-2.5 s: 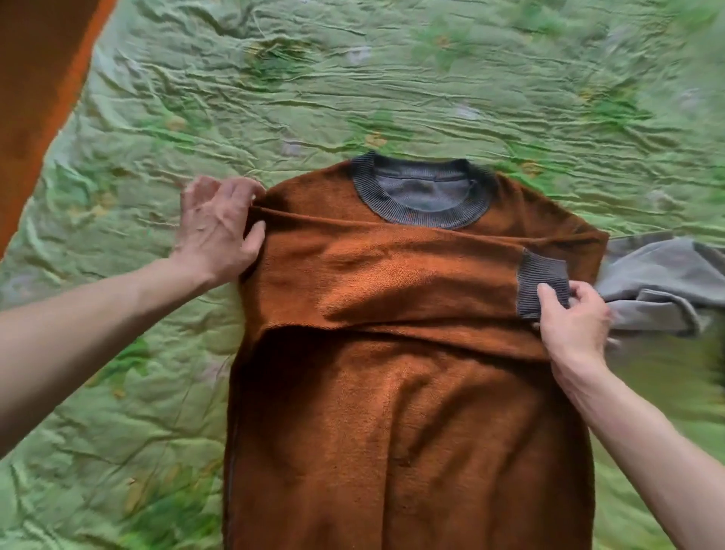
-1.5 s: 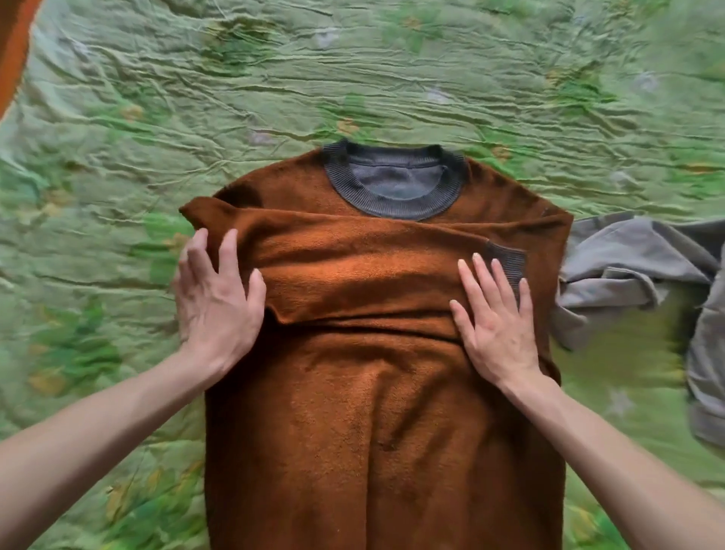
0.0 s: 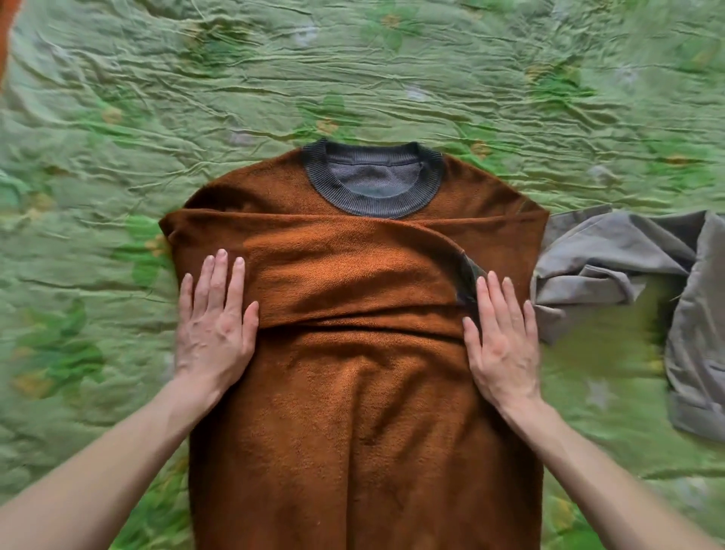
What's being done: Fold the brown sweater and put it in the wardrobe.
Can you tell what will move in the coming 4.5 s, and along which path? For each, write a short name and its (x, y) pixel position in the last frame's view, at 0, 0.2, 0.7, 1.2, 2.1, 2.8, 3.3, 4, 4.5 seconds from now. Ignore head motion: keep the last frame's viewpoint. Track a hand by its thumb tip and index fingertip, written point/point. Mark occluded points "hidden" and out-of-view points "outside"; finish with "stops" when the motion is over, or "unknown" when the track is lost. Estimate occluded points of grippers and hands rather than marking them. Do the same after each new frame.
brown sweater with grey trim: (362, 357) (364, 369) (375, 407) (369, 442) (365, 423) (363, 427) (358, 407) (363, 345) (375, 345)
left hand: (249, 304)/(231, 261) (265, 366)/(244, 321) (247, 511)/(196, 515) outside outside outside (155, 526)/(156, 527) (170, 354)/(162, 361) (147, 376)/(155, 376)
right hand: (475, 320)/(490, 283) (492, 366)/(502, 330) (506, 479)/(530, 476) outside outside outside (554, 501)/(552, 508) (541, 362)/(542, 376) (570, 373)/(567, 368)

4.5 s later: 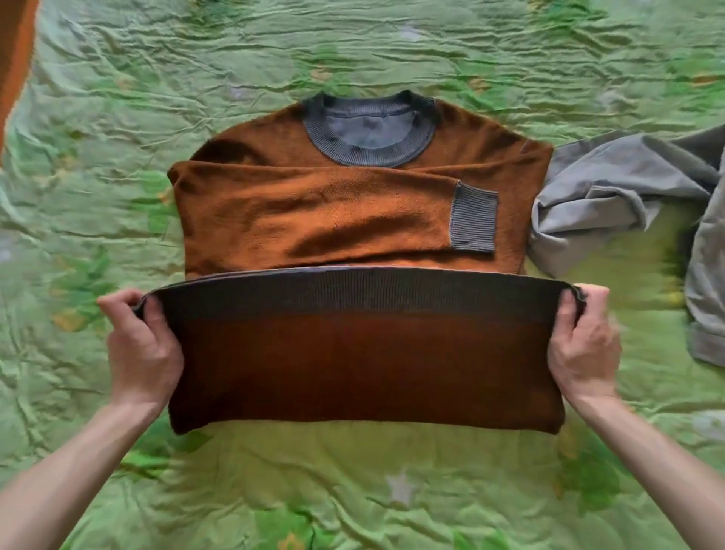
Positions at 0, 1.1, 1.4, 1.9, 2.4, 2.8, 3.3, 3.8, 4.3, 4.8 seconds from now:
brown sweater with grey trim: (362, 266) (354, 265) (356, 260) (354, 264) (357, 271) (362, 266) (360, 294) stops
left hand: (154, 294)/(160, 293) (262, 310)/(269, 263) (267, 364)/(270, 316) (256, 371)/(265, 324) (240, 174)/(250, 148) (244, 152)/(255, 134) (218, 202)/(231, 195) (294, 211)/(271, 161) (306, 212)/(311, 166) (348, 236)/(349, 191)
right hand: (566, 291)/(567, 293) (444, 335)/(450, 293) (444, 358)/(458, 308) (455, 347)/(468, 305) (458, 170)/(465, 131) (449, 134)/(451, 114) (507, 208)/(496, 194) (398, 198)/(416, 158) (430, 193)/(443, 151) (418, 218)/(417, 185)

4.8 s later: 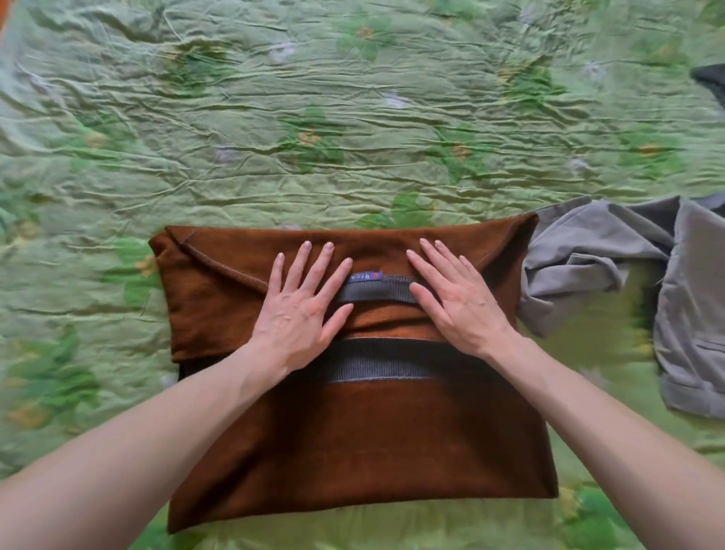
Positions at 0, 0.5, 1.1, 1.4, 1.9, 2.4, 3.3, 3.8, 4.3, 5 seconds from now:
brown sweater with grey trim: (357, 365) (355, 362) (356, 359) (358, 325) (354, 276) (349, 276) (349, 277) (359, 276) (268, 270) (242, 286)
left hand: (346, 306)/(345, 259) (260, 514)/(293, 433) (174, 466)/(214, 429) (142, 332)/(144, 323) (161, 222)/(157, 227) (186, 224)/(165, 220) (289, 283)/(282, 233) (354, 303)/(349, 256) (313, 253)/(310, 240) (178, 272)/(131, 250)
right hand: (416, 288)/(412, 252) (476, 451)/(467, 402) (549, 447)/(527, 410) (579, 330)/(589, 309) (529, 207)/(542, 208) (491, 219)/(499, 191) (488, 251)/(529, 231) (485, 247)/(495, 250) (350, 204)/(320, 225) (253, 281)/(278, 233)

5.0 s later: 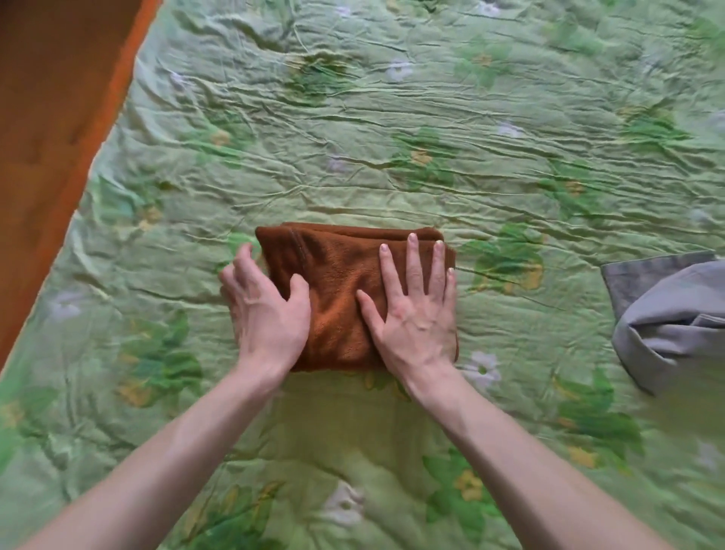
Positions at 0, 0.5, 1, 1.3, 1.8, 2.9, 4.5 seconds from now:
brown sweater with grey trim: (353, 297) (363, 294) (367, 299) (370, 332) hidden hidden hidden
left hand: (299, 276)/(257, 248) (344, 287)/(323, 242) (344, 284)/(277, 279) (327, 310)/(317, 319) unknown
right hand: (364, 293)/(391, 249) (400, 276)/(420, 238) (410, 279)/(439, 279) (424, 321)/(444, 304) unknown

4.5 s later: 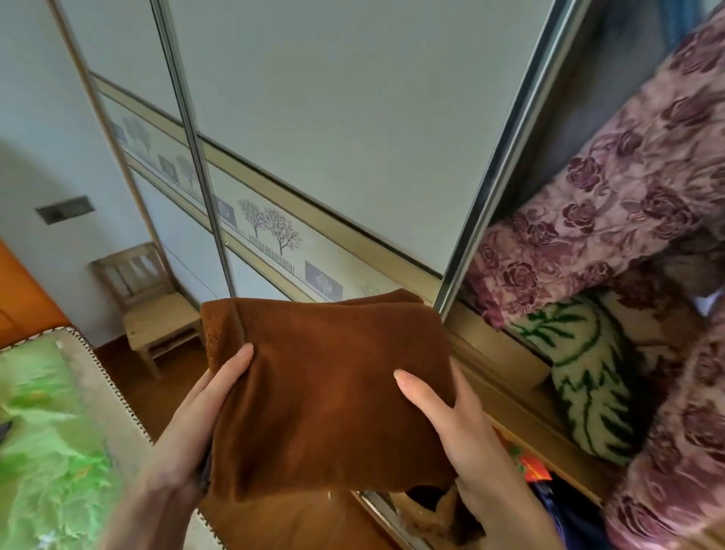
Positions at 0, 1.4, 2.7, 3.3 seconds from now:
brown sweater with grey trim: (328, 395) (235, 263) (197, 209) (178, 187)
white sliding wardrobe door: (340, 170) (340, 170) (340, 170) (335, 139)
left hand: (239, 349)/(251, 343) (167, 218)/(212, 250) (188, 197)/(202, 205) (171, 156)/(183, 168)
right hand: (403, 372)/(417, 334) (274, 247)/(300, 272) (211, 175)/(224, 194) (236, 98)/(229, 52)

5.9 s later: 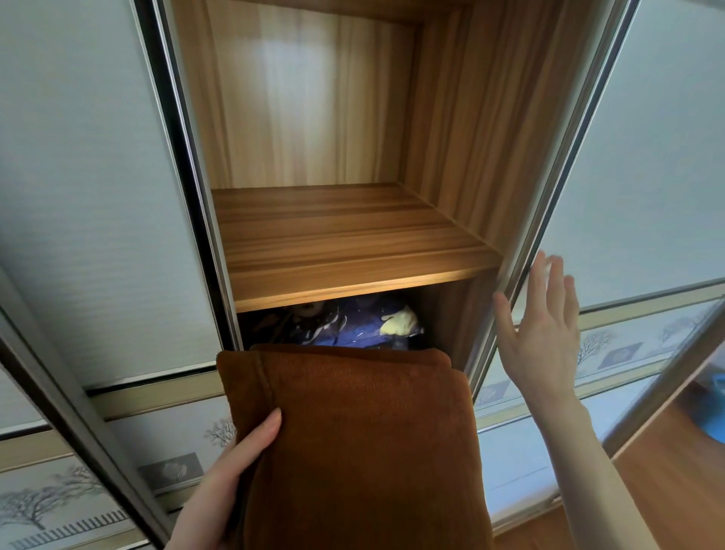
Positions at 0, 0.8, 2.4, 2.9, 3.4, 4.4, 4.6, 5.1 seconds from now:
brown sweater with grey trim: hidden hidden hidden hidden (361, 214) (351, 228) (349, 225) (330, 221)
white sliding wardrobe door: (634, 227) (571, 266) stops

